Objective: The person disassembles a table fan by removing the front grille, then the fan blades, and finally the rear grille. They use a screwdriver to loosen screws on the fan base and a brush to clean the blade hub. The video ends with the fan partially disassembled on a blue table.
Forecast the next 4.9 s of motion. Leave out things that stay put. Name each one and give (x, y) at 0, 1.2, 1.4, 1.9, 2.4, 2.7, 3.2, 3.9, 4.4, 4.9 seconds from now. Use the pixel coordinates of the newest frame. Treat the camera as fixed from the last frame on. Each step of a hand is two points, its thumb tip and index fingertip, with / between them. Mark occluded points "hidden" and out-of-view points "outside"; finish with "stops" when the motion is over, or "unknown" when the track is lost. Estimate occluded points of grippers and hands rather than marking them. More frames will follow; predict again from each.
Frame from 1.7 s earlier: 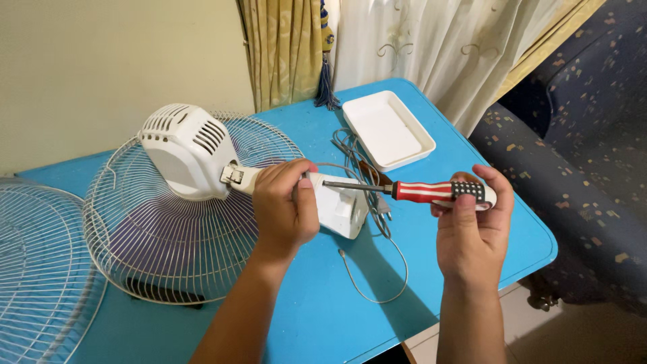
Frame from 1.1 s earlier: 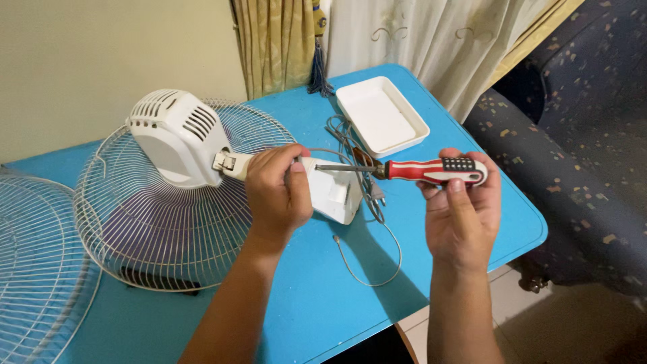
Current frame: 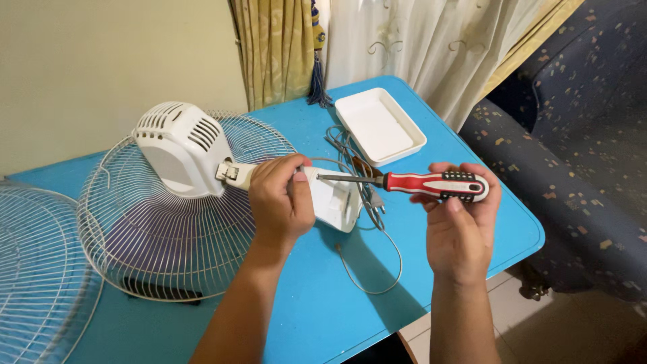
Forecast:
right hand: (452, 203)/(468, 172) (452, 199)/(469, 172) (450, 189)/(470, 164) (453, 201)/(461, 178) (450, 200)/(460, 173) (447, 199)/(466, 166) (449, 194)/(474, 161) (451, 182)/(462, 162) (446, 185)/(467, 159) (441, 190)/(464, 166)

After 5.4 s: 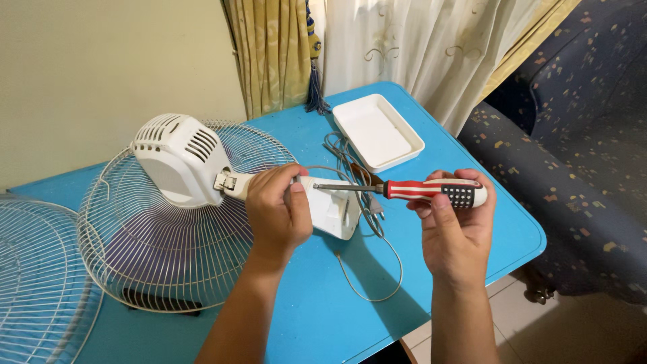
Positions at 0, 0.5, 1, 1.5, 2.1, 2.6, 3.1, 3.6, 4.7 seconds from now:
screwdriver with stars-and-stripes handle: (409, 190) (409, 191) (411, 190) (408, 200) (385, 240) (433, 222) (424, 218) (430, 216) (430, 216)
small metal screw: (315, 186) hidden hidden hidden hidden hidden (314, 187) (314, 187) (328, 190)
left hand: (298, 186)/(303, 174) (316, 201)/(317, 184) (319, 192)/(320, 181) (316, 190)/(318, 181) (314, 196)/(318, 184) (312, 190)/(311, 172) (314, 198)/(313, 177) (302, 190)/(309, 169) (303, 190)/(309, 172)
right hand: (441, 198)/(461, 172) (441, 197)/(457, 173) (442, 195)/(459, 173) (437, 191)/(439, 194) (396, 224)/(398, 207) (451, 198)/(458, 191) (426, 201)/(448, 188) (344, 212)/(347, 198) (332, 194)/(333, 190)

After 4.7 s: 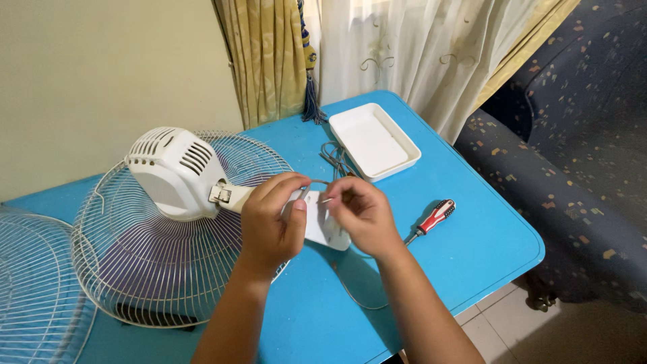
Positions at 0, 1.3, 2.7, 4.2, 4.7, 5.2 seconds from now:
screwdriver with stars-and-stripes handle: (426, 225) (426, 225) (412, 220) (401, 226) (399, 230) (397, 226)
small metal screw: (326, 200) hidden (373, 170) stops
right hand: (330, 203)/(331, 199) (375, 176)/(373, 173) (416, 204)/(441, 191) (425, 243)/(458, 221) (437, 248)/(454, 223) (432, 240)/(447, 214)

